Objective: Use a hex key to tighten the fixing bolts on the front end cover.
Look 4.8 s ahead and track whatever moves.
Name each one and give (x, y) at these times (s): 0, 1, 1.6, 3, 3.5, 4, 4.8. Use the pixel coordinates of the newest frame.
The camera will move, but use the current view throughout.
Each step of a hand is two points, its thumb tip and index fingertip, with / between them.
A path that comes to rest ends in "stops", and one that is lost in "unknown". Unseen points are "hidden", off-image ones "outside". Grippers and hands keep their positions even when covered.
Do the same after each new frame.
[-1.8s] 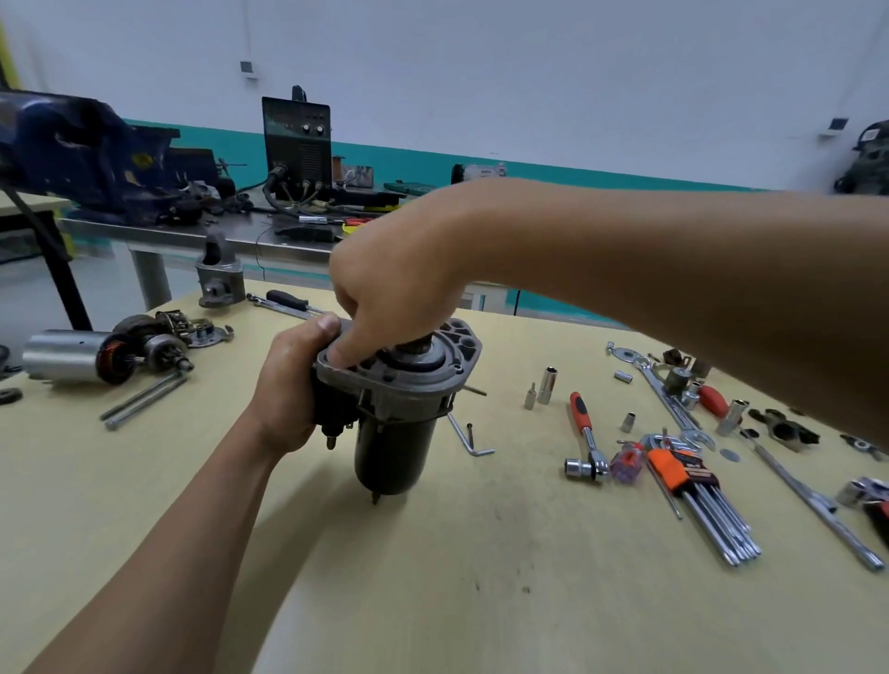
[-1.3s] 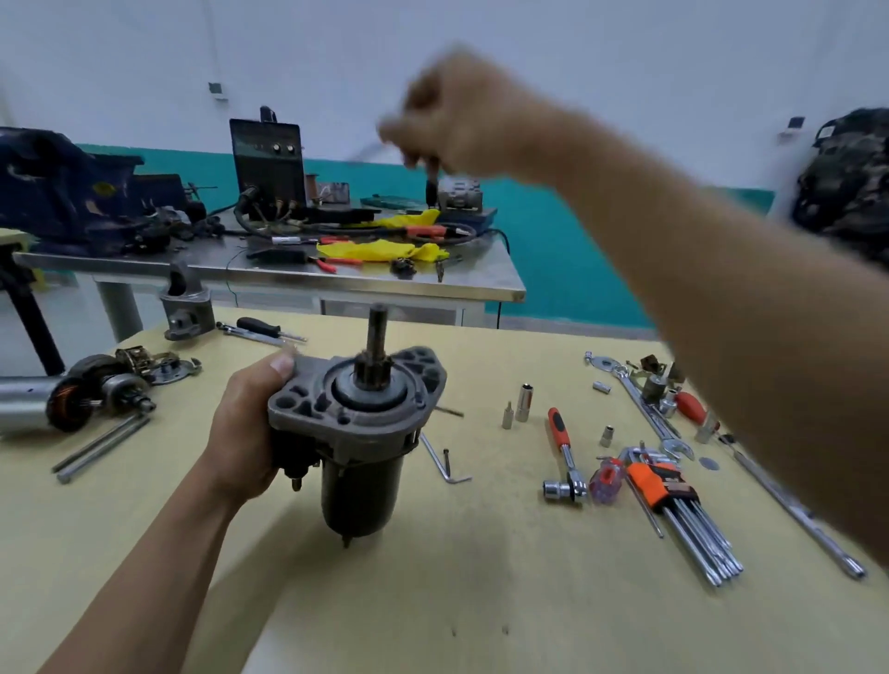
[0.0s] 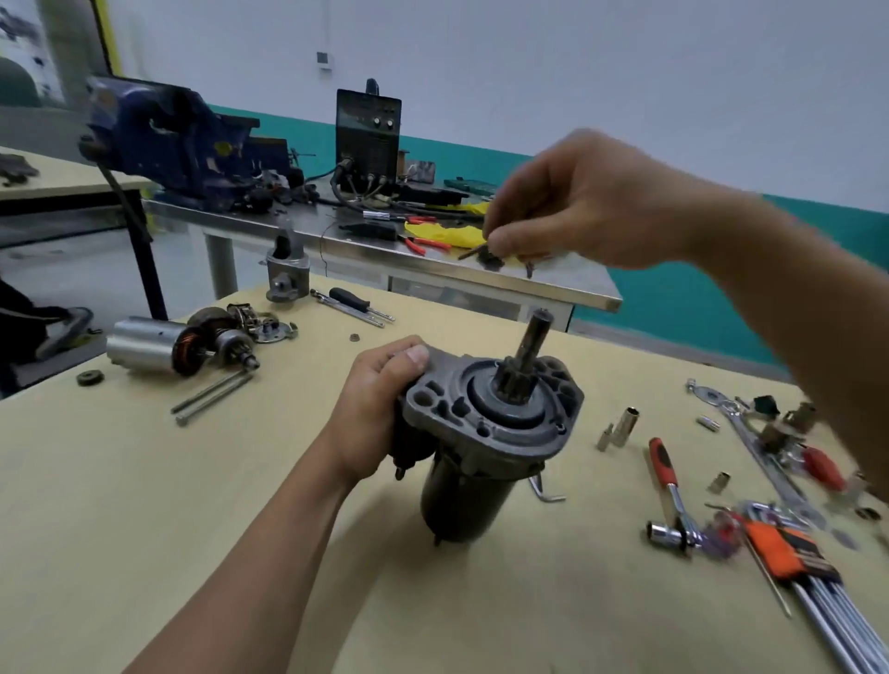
starter motor with grey end cover: (479, 438) (470, 443) (462, 445) (482, 443) (486, 444) (492, 447) (482, 460)
thin dark fixing bolt: (472, 253) (448, 406) hidden hidden hidden hidden hidden
thin dark fixing bolt: (540, 482) (540, 482) (540, 482) (540, 482) (540, 482) (581, 389) (391, 374)
left hand: (432, 349)/(427, 388) (413, 340)/(434, 380) (416, 340)/(438, 371) (426, 366)/(427, 398) (427, 366)/(436, 406) (438, 369)/(445, 408) (435, 361)/(457, 391)
right hand: (489, 243)/(484, 246) (412, 388)/(430, 399) (416, 394)/(425, 393) (559, 382)/(554, 317) (554, 449)/(553, 451) (572, 359)/(571, 359) (390, 333)/(378, 333)

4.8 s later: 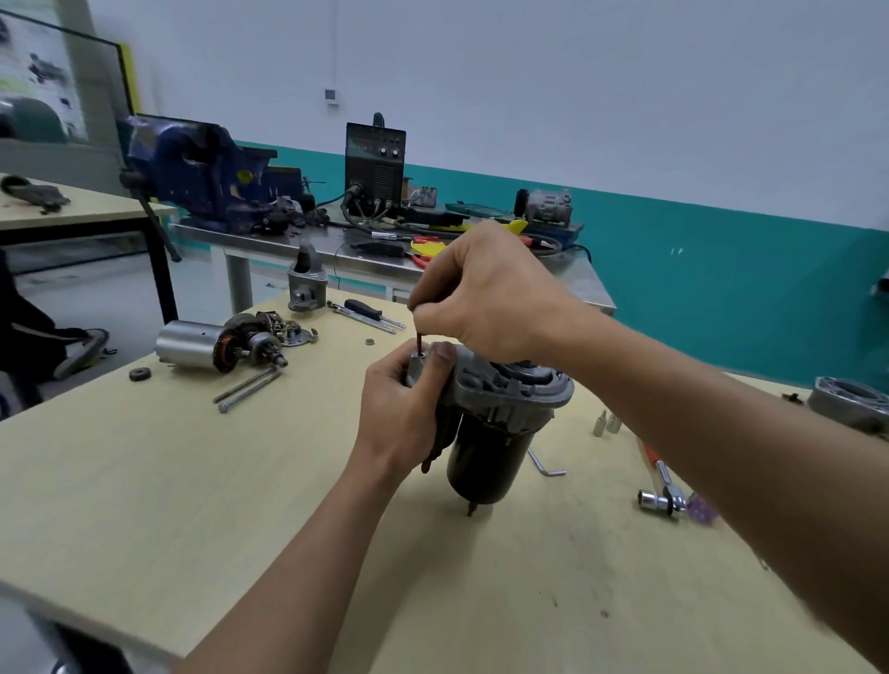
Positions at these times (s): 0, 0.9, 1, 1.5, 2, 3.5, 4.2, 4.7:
silver L-shaped hex key: (540, 466) (540, 466) (540, 466) (540, 466) (533, 452) (565, 297) (524, 306) (511, 297)
left hand: (452, 336)/(470, 362) (450, 343)/(460, 371) (445, 345)/(447, 380) stops
right hand: (415, 314)/(406, 314) (382, 316)/(427, 334) (377, 252)/(433, 294) (531, 470)/(546, 439) (532, 459)/(554, 448) (535, 292)/(518, 327) (496, 305)/(495, 342) (473, 300)/(490, 336)

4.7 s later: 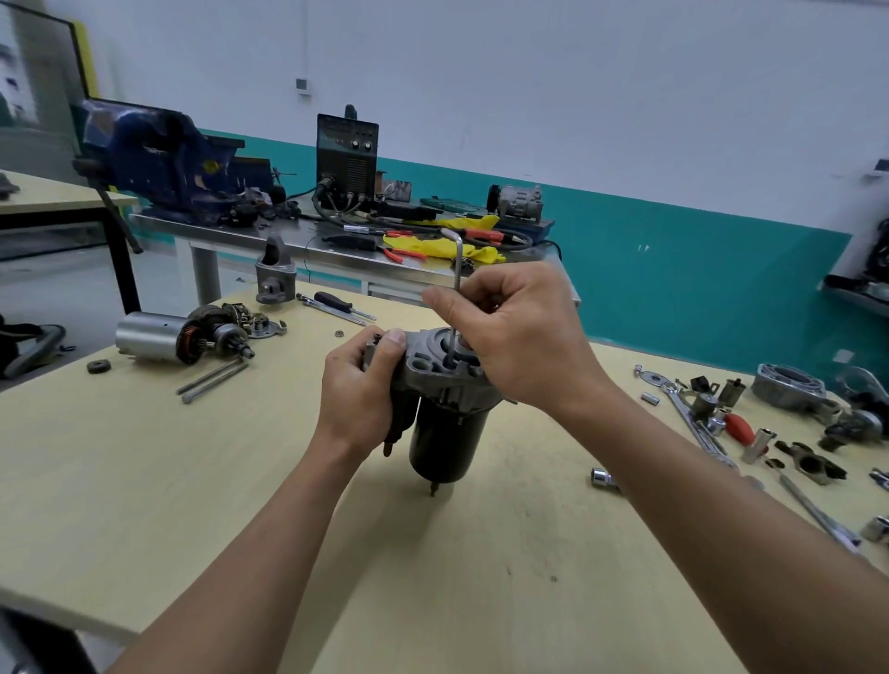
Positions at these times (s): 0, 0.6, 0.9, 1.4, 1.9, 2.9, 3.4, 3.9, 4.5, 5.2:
silver L-shaped hex key: (457, 282) (544, 228) (553, 266) (473, 286) (475, 289) (565, 278) (573, 286) (580, 297) (570, 306) (572, 307)
left hand: (400, 329)/(412, 362) (398, 328)/(411, 364) (397, 329)/(412, 362) (397, 328)/(413, 361) (398, 328)/(408, 364) (401, 325)/(423, 353) (398, 327)/(415, 353) (397, 325)/(416, 352) (400, 322)/(417, 348) (402, 324)/(421, 346)
right hand: (427, 287)/(444, 321) (537, 205)/(524, 252) (534, 258)/(525, 296) (454, 287)/(453, 318) (452, 293)/(459, 326) (526, 272)/(521, 307) (517, 286)/(512, 318) (508, 292)/(534, 328) (517, 288)/(519, 310) (507, 279)/(530, 302)

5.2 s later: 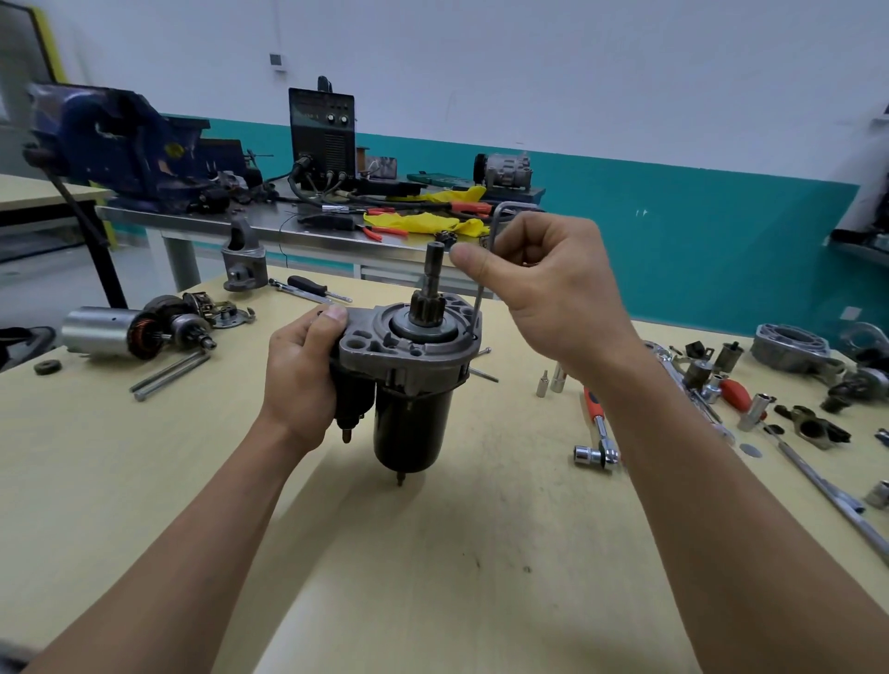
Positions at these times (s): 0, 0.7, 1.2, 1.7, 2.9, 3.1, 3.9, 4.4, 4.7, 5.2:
silver L-shaped hex key: (486, 261) (490, 261) (481, 255) (482, 261) (489, 271) (491, 266) (465, 263) (487, 268) stops
right hand: (455, 243)/(483, 267) (462, 244)/(466, 249) (449, 253)/(467, 249) (453, 253)/(480, 268) (460, 248)/(465, 255) (476, 244)/(470, 267) (460, 268)/(442, 266) (453, 263)/(471, 267) (516, 196)/(476, 205) (527, 191)/(489, 221)

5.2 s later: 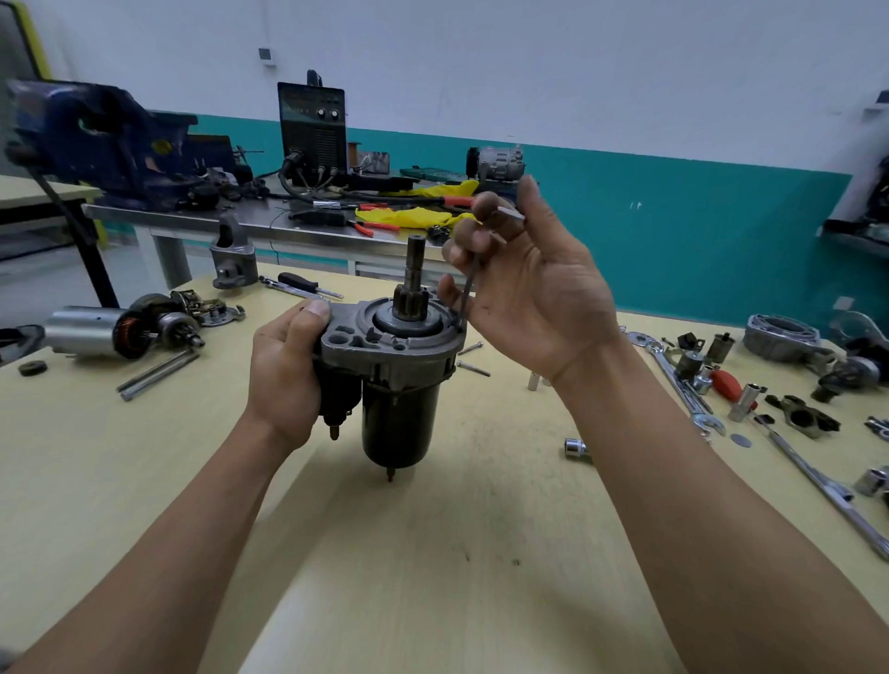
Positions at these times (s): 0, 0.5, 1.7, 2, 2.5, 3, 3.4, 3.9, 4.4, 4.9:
starter motor with grey end cover: (396, 367) (401, 368) (436, 386) (456, 396) (512, 428) (519, 460) stops
silver L-shaped hex key: (474, 261) (473, 271) (563, 326) (632, 305) (633, 393) (633, 433) (624, 450) (618, 448) (624, 446) (629, 437)
left hand: (331, 291)/(361, 319) (335, 292)/(362, 320) (398, 322)/(390, 351) (436, 339)/(427, 361) (520, 415)/(492, 405) (541, 485)/(505, 447) stops
right hand: (509, 181)/(471, 212) (453, 185)/(468, 213) (582, 296)/(567, 294) (712, 280)/(699, 270) (685, 381)/(669, 389) (673, 429)/(666, 441) (664, 452)/(660, 460) (661, 448)/(648, 449) (662, 431)/(663, 465) (625, 437)/(604, 428)

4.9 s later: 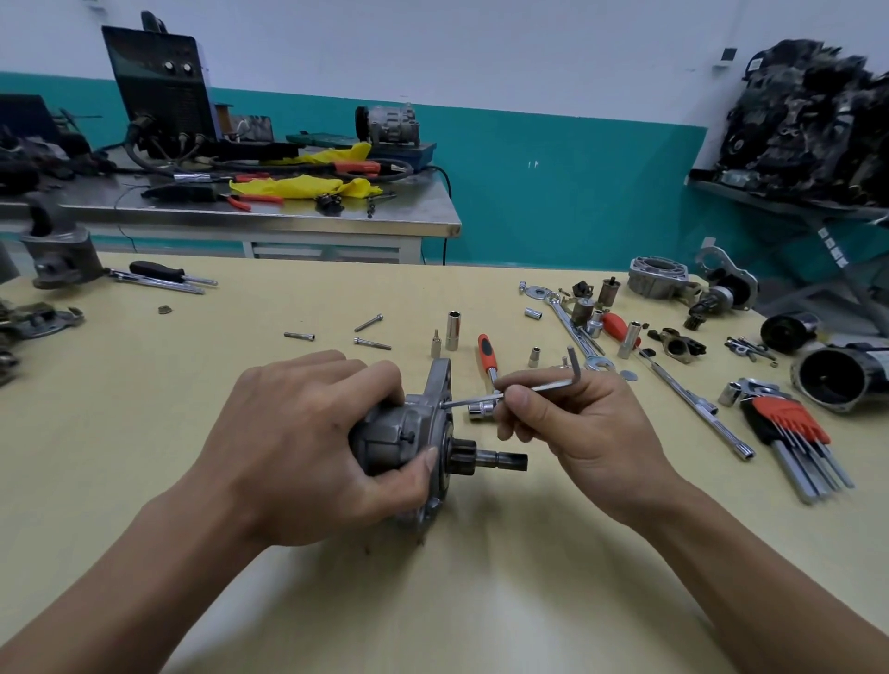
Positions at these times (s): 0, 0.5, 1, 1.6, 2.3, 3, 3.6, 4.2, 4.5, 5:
starter motor with grey end cover: (401, 442) (408, 428) (409, 423) (409, 423) (408, 423) (409, 422) (408, 419) stops
silver L-shaped hex key: (514, 393) (513, 373) (511, 372) (496, 389) (504, 389) (500, 389) stops
left hand: (425, 461)/(386, 429) (437, 448)/(391, 420) (440, 442)/(391, 416) (443, 438)/(393, 413) (445, 437)/(395, 414) (446, 433)/(393, 410) (447, 428)/(394, 408) (448, 427)/(393, 404) stops
right hand: (510, 394)/(490, 389) (488, 353)/(503, 386) (484, 378)/(469, 382) (497, 368)/(478, 375) (512, 371)/(487, 371) (503, 359)/(484, 387) (490, 366)/(481, 389) (489, 360)/(489, 396) (500, 359)/(485, 368) (495, 356)/(479, 380)

